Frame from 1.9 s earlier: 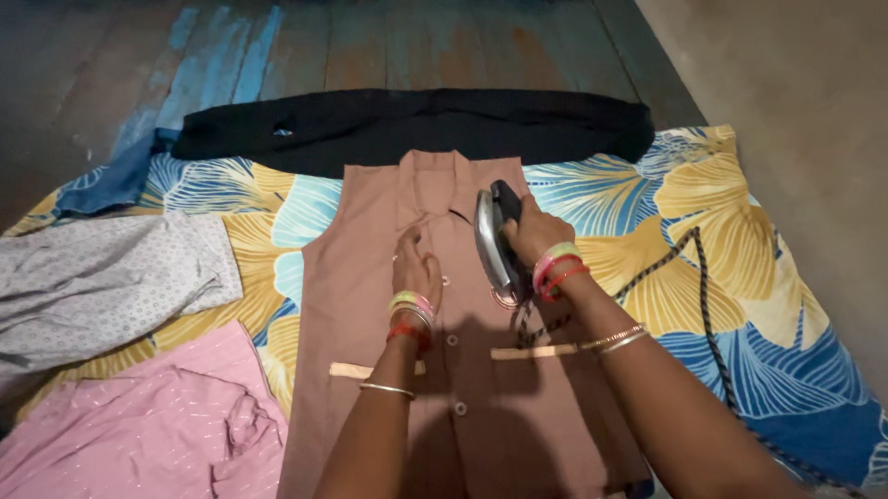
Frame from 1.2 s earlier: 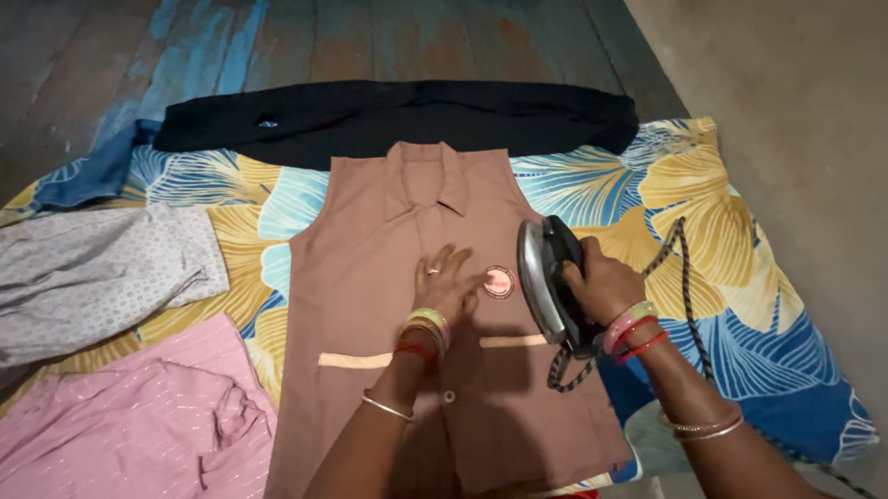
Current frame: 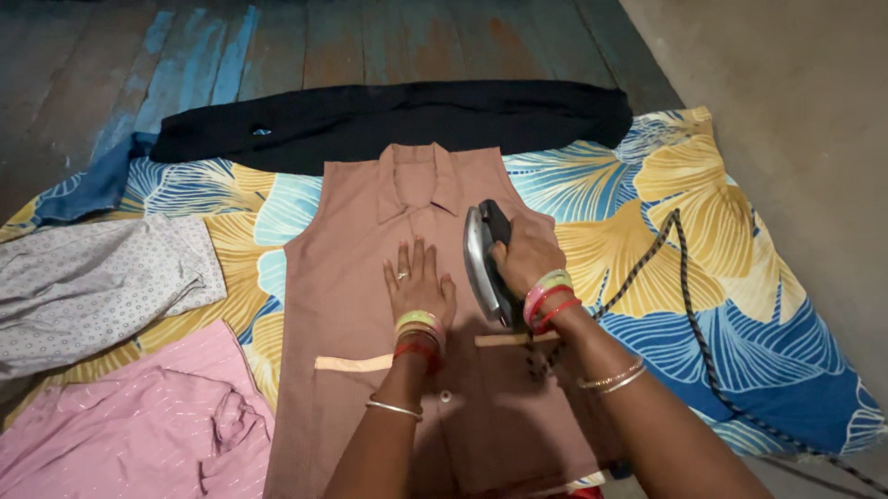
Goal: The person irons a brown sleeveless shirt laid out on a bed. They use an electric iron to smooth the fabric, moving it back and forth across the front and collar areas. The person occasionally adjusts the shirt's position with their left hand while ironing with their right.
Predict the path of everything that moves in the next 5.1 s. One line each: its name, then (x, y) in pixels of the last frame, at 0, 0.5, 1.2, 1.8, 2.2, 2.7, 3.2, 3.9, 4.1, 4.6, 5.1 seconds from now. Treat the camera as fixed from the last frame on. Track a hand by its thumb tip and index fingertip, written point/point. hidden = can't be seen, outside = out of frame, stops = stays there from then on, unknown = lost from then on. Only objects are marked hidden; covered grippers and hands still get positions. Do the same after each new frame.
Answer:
black and silver electric iron: (491, 263) (491, 260) (496, 260) (491, 253) (491, 252) (485, 253) (481, 255) (480, 254) (481, 254) (486, 270) (489, 286)
left hand: (447, 279)/(429, 244) (446, 277)/(429, 243) (448, 279)/(433, 244) (446, 278)/(432, 241) (449, 278)/(432, 242) (446, 277)/(431, 241) (443, 279)/(427, 243) (443, 280)/(427, 243) (442, 280)/(426, 243) (442, 280)/(429, 243) (433, 300)/(423, 261)
right hand: (495, 244)/(513, 232) (495, 237)/(513, 229) (499, 237)/(518, 230) (496, 232)/(515, 226) (496, 231)/(514, 229) (488, 230)/(508, 227) (486, 231)/(507, 225) (483, 229)/(506, 227) (484, 224)/(505, 227) (492, 239)/(513, 230) (492, 262)/(514, 259)

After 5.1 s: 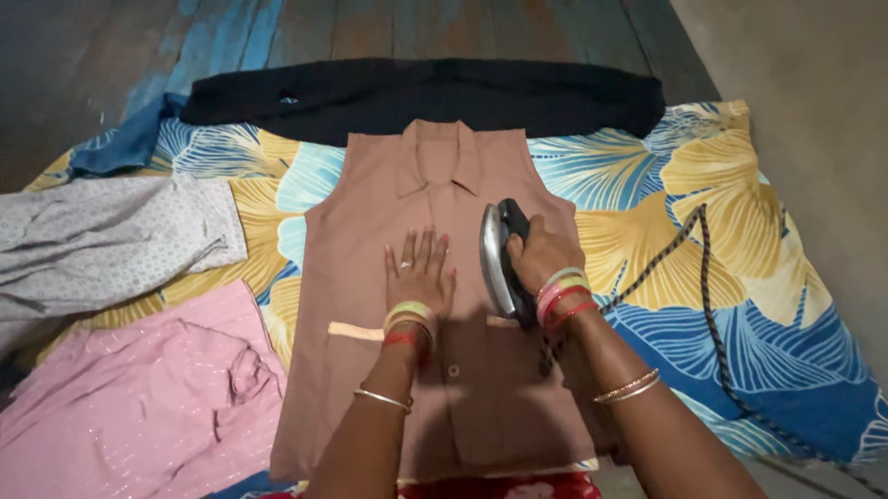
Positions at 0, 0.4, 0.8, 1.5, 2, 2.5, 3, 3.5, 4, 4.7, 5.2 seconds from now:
black and silver electric iron: (508, 262) (505, 227) (500, 179) (517, 219) (547, 260) (544, 257) (494, 262) (486, 248) (489, 233) (490, 249) (476, 255)
left hand: (450, 272)/(442, 234) (452, 274)/(442, 236) (455, 271)/(445, 233) (451, 272)/(441, 233) (470, 279)/(488, 249) (490, 262)/(487, 230) (415, 285)/(387, 252) (416, 283)/(391, 251) (421, 282)/(394, 247) (422, 281)/(396, 247) (396, 270)/(383, 243)
right hand: (512, 238)/(534, 237) (510, 197)/(530, 197) (504, 147)/(523, 141) (521, 190)/(542, 185) (554, 232)/(578, 232) (555, 228)/(576, 220) (495, 234)/(516, 230) (487, 221)/(509, 217) (491, 204)/(512, 200) (495, 223)/(517, 219) (478, 226)/(502, 223)

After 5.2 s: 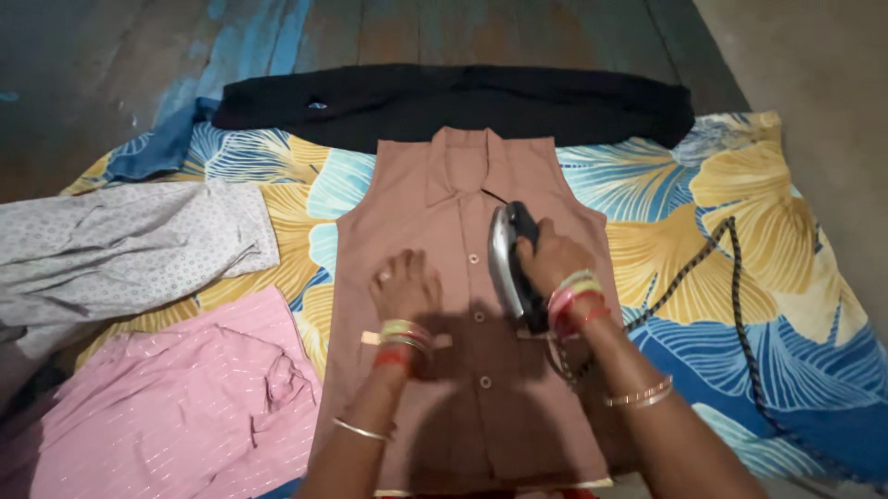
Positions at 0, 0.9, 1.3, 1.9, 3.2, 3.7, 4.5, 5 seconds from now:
black and silver electric iron: (518, 266) (407, 210) (409, 180) (403, 190) (384, 293) (410, 273) (441, 277) (635, 274)
left hand: (434, 278)/(420, 250) (350, 223)/(344, 220) (352, 221)/(346, 214) (364, 228)/(343, 220) (302, 200)/(329, 205) (343, 288)/(350, 270) (361, 264)/(352, 245) (535, 344)/(516, 290)
right hand: (521, 237)/(545, 234) (406, 179)/(425, 178) (407, 146)/(427, 144) (401, 157)/(421, 153) (376, 265)/(396, 251) (408, 246)/(429, 234) (454, 237)/(469, 242) unknown

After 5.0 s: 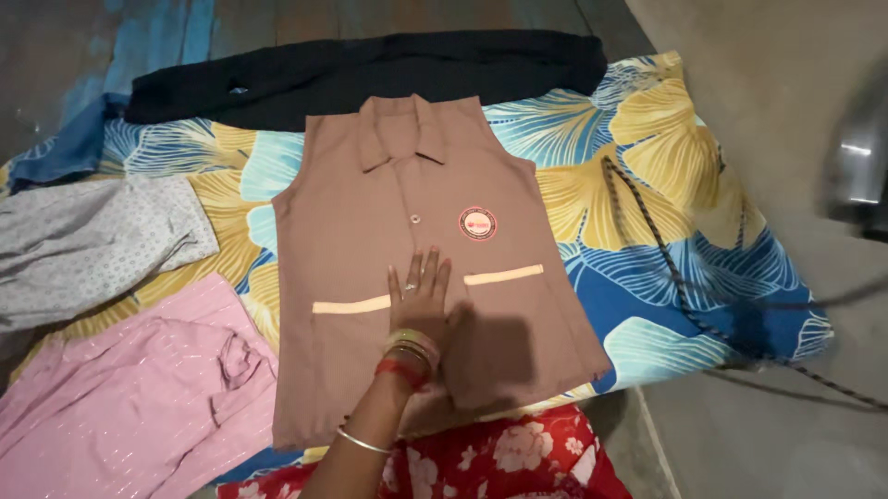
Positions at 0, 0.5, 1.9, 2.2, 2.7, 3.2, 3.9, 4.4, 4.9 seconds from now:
black and silver electric iron: (536, 217) (748, 173) (520, 253) (506, 229) (470, 173) (456, 154) (455, 157) (453, 151) (454, 166)
left hand: (470, 302)/(446, 256) (486, 316)/(463, 270) (488, 312)/(467, 268) (486, 312)/(465, 274) (492, 301)/(469, 264) stops

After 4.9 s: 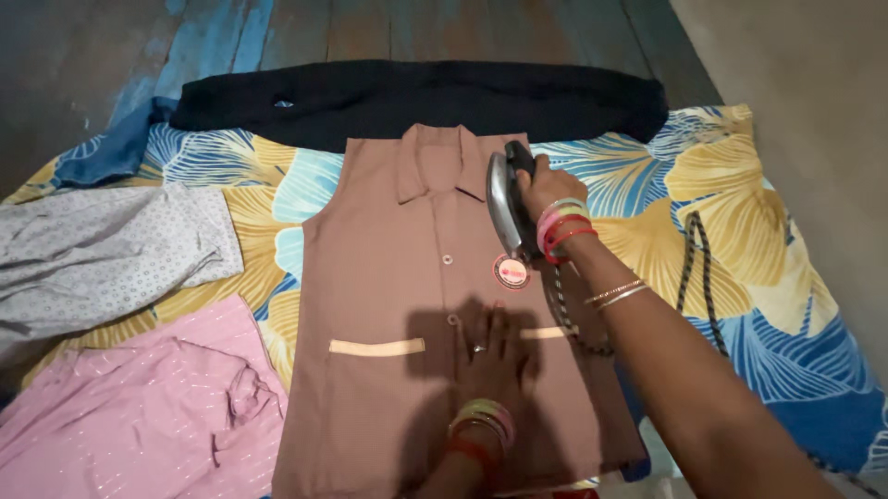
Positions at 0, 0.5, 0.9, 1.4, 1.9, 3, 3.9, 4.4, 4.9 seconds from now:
black and silver electric iron: (511, 202) (523, 190) (546, 227) (525, 190) (519, 185) (538, 208) (501, 154) (460, 160) (460, 166)
left hand: (530, 358)/(512, 316) (532, 359)/(511, 315) (530, 361)/(509, 318) (511, 312)/(487, 269) (502, 303)/(482, 263) (476, 271)/(453, 227) (448, 227)/(409, 194) (443, 231)/(420, 196) (445, 231)/(420, 196)
right hand: (520, 169)/(542, 167) (529, 158)/(549, 151) (556, 194)/(574, 189) (530, 155)/(547, 147) (522, 155)/(536, 142) (542, 176)/(562, 170) (514, 124)/(535, 119) (463, 124)/(482, 118) (462, 136)/(481, 124)

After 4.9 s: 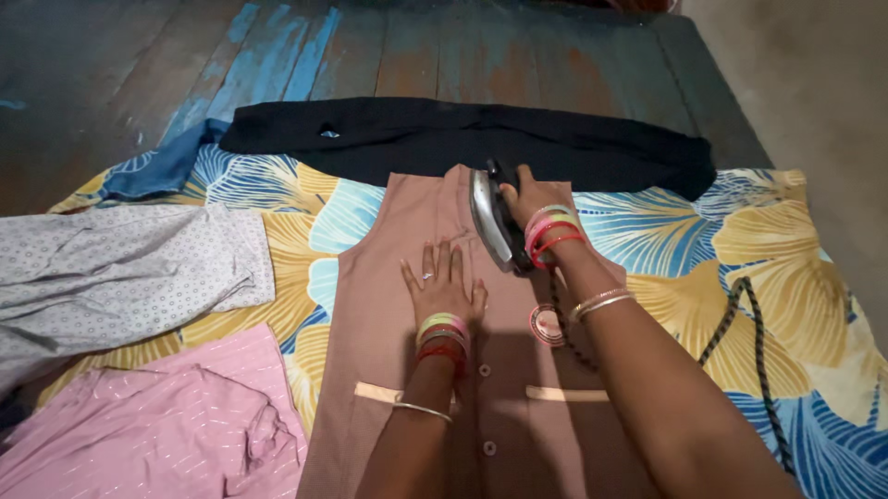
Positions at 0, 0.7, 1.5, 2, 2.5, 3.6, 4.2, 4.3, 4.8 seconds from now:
black and silver electric iron: (498, 216) (492, 207) (458, 206) (489, 240) (532, 235) (520, 225) (512, 212) (511, 212) (512, 227)
left hand: (478, 283)/(455, 245) (462, 278)/(437, 241) (431, 266)/(403, 238) (443, 276)/(431, 254) (472, 297)/(446, 260) (411, 186)/(382, 174) (398, 172)/(378, 173) (395, 176)/(380, 171) (399, 216)/(385, 192)
right hand: (504, 187)/(523, 175) (498, 173)/(517, 160) (459, 171)/(476, 165) (494, 197)/(501, 211) (544, 199)/(554, 194) (525, 187)/(536, 185) (517, 177)/(532, 178) (515, 174)/(530, 174) (518, 192)/(531, 193)

